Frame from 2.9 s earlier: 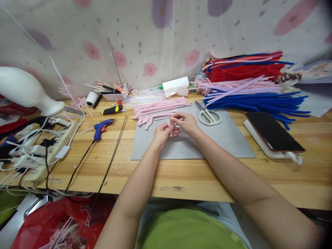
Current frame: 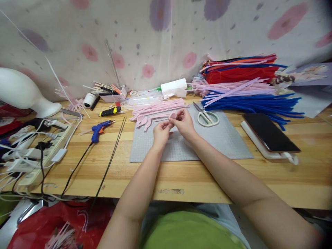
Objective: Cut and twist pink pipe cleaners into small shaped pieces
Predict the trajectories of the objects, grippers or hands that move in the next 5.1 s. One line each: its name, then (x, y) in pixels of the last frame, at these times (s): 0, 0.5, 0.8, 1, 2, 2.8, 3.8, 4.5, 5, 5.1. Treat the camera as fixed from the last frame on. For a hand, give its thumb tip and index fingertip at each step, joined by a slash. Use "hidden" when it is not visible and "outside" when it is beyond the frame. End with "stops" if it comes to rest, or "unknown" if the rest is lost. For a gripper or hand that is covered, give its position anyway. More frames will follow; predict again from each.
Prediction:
left hand: (173, 123)/(173, 123) (173, 126)/(177, 127) (173, 126)/(176, 126) (172, 127)/(176, 125) (174, 123)/(172, 127) (168, 114)/(167, 117) (168, 118)/(168, 118) (171, 120)/(171, 122) stops
right hand: (169, 119)/(178, 115) (170, 121)/(176, 116) (170, 122)/(174, 117) (170, 122)/(173, 117) (169, 121)/(176, 115) (171, 119)/(172, 121) (174, 120)/(174, 122) (176, 121)/(175, 124) (172, 121)/(170, 122) (172, 121)/(171, 122)

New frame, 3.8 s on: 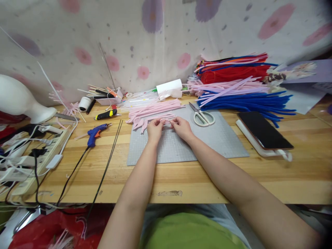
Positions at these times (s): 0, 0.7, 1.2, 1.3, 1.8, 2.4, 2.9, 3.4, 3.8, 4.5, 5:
right hand: (170, 121)/(171, 123) (173, 122)/(172, 125) (168, 123)/(167, 124) (169, 123)/(167, 123) (169, 121)/(169, 123) (169, 122)/(169, 124) (169, 121)/(170, 122) (167, 124)/(167, 127) (167, 126)/(166, 128) stops

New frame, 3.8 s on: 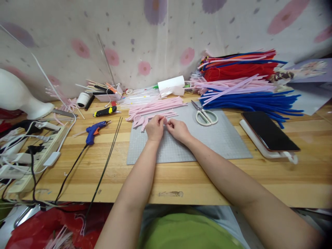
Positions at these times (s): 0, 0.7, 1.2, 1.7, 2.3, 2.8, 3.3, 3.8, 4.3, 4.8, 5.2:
left hand: (163, 118)/(164, 118) (162, 119)/(163, 120) (167, 120)/(166, 120) (164, 118)/(164, 120) (171, 119)/(168, 123) (169, 119)/(168, 121) (169, 121)/(168, 124) (170, 120)/(170, 123) (169, 121)/(168, 124) stops

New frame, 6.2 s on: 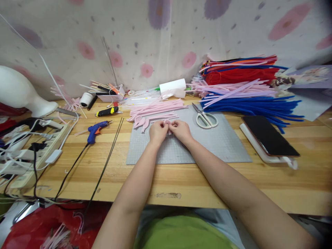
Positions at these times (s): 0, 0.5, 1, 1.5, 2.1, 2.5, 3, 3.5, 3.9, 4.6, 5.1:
twisted pink pipe cleaner petal: (168, 124) (169, 125) (165, 123) (168, 123) (168, 123) (167, 124) (166, 125) (166, 125) (166, 124) (157, 126) (151, 128)
left hand: (167, 124)/(168, 128) (169, 122)/(170, 125) (165, 118)/(167, 122) (170, 120)/(169, 121) (171, 122)/(170, 122) (168, 120)/(168, 123) (166, 118)/(166, 121) (165, 117)/(165, 121) (157, 113)/(164, 118) unknown
right hand: (168, 125)/(170, 129) (168, 124)/(169, 128) (166, 125)/(168, 131) (167, 127)/(170, 132) (168, 128)/(170, 133) (167, 130)/(169, 134) (165, 129)/(169, 134) (167, 130)/(169, 134) (166, 128)/(168, 133) (172, 119)/(172, 127) (172, 122)/(171, 126)

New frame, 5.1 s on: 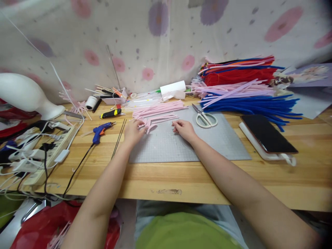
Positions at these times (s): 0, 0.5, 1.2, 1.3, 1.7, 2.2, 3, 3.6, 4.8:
twisted pink pipe cleaner petal: (152, 128) (157, 124) (168, 125) (168, 124) (160, 124) (160, 126) (158, 130) stops
twisted pink pipe cleaner petal: (148, 125) (148, 125) (146, 127) (146, 128) (154, 126) (156, 126) (156, 129) (153, 127) (139, 127)
left hand: (147, 127)/(145, 125) (158, 126)/(158, 132) (148, 124)/(151, 122) (148, 122)/(150, 122) (158, 120)/(157, 119) (161, 123)/(161, 122) (158, 123)/(158, 121) (157, 122)/(158, 119) (137, 127)/(136, 122)
right hand: (173, 122)/(172, 127) (164, 125)/(163, 128) (170, 125)/(171, 129) (171, 123)/(172, 127) (163, 127)/(163, 129) (162, 127)/(165, 132) (166, 123)/(167, 129) (164, 122)/(162, 120) (162, 132)/(160, 126)

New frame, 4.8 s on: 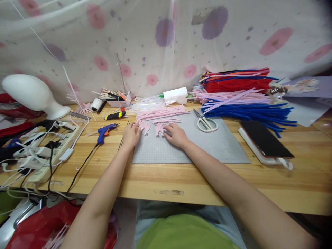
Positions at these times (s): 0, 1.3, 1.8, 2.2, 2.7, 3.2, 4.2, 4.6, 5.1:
twisted pink pipe cleaner petal: (162, 129) hidden (149, 128) stops
short pink pipe cleaner: (167, 120) (174, 122) (185, 114) (176, 124) (179, 127) (169, 133) (166, 134) (167, 133) (172, 129)
left hand: (141, 129)/(140, 124) (156, 131)/(155, 126) (158, 124)/(155, 125) (178, 138)/(176, 138) (172, 134)/(172, 134) (167, 130)/(168, 129) (163, 129)/(163, 129) (162, 128)/(162, 129) (170, 131)/(170, 131)
right hand: (165, 134)/(163, 128) (181, 122)/(179, 122) (184, 118)/(185, 115) (174, 130)/(176, 129) (176, 129)/(178, 123) (173, 136)/(167, 135) (169, 138)/(170, 138) (172, 132)/(174, 133) (174, 127)/(172, 126)

